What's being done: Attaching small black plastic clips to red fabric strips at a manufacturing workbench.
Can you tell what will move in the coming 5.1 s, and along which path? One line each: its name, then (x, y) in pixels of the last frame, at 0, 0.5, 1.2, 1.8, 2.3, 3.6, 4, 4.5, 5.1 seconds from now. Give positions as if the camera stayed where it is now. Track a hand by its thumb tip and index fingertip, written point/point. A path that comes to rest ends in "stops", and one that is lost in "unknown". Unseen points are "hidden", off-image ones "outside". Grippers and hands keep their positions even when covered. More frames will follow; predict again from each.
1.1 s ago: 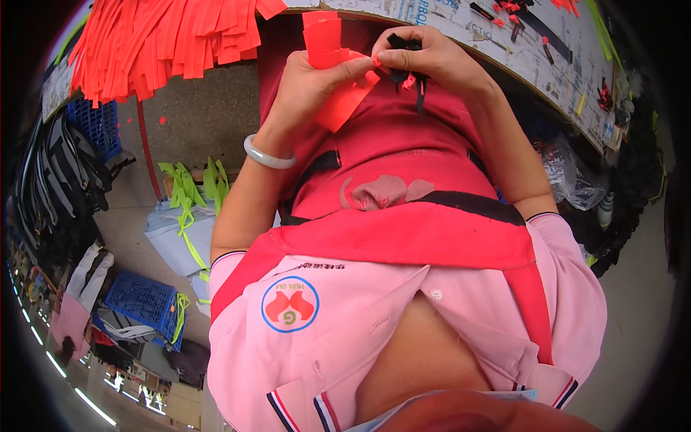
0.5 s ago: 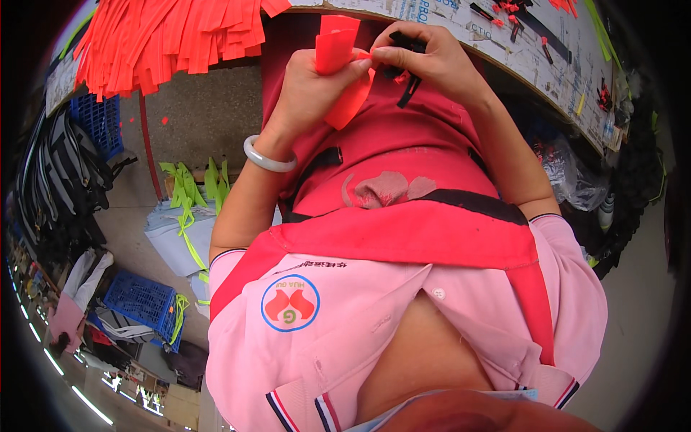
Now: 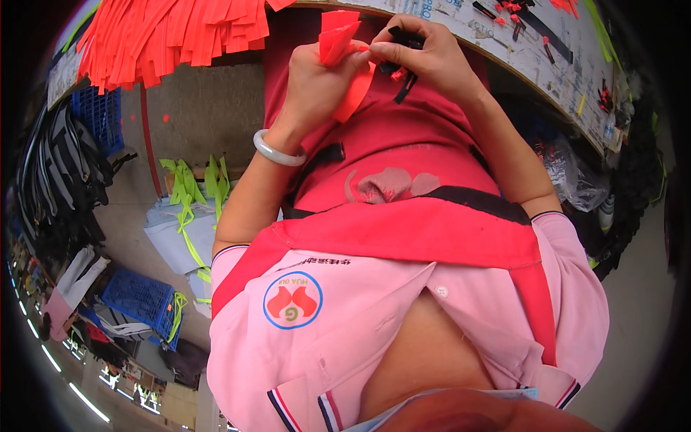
bunch of red fabric strips: (345, 58) (345, 51) (345, 50) (350, 55) (341, 48) (338, 49) (333, 52) stops
bunch of black clips with red tips: (403, 58) (408, 53) (410, 52) (411, 54) (396, 50) (398, 49) (399, 51) (402, 48) (400, 43)
left hand: (367, 56)/(369, 50) (372, 48)/(373, 41) (372, 44)/(376, 38) (368, 51)/(373, 42) (364, 39)/(366, 30) (365, 46)/(368, 35) (360, 45)/(362, 36) (364, 45)/(366, 36) (357, 41)/(359, 34)
right hand: (377, 50)/(380, 50) (383, 37)/(382, 38) (387, 33)/(384, 35) (386, 36)/(387, 35) (374, 31)/(372, 33) (374, 36)/(374, 35) (375, 36)/(370, 35) (381, 32)/(373, 33) (379, 25)/(372, 25)

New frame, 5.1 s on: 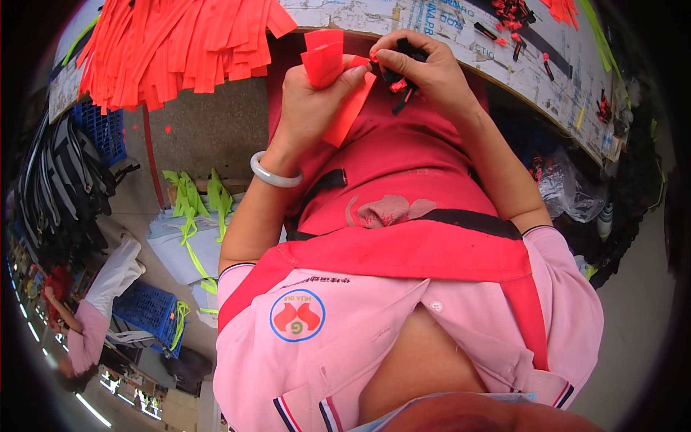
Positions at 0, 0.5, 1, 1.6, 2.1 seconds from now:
bunch of black clips with red tips: (403, 72) (404, 75) (403, 78) (402, 81) (402, 92)
right hand: (383, 55)/(375, 52) (383, 58)/(375, 55) (382, 60)/(376, 60) (380, 65)/(373, 62) (376, 77)/(375, 75)

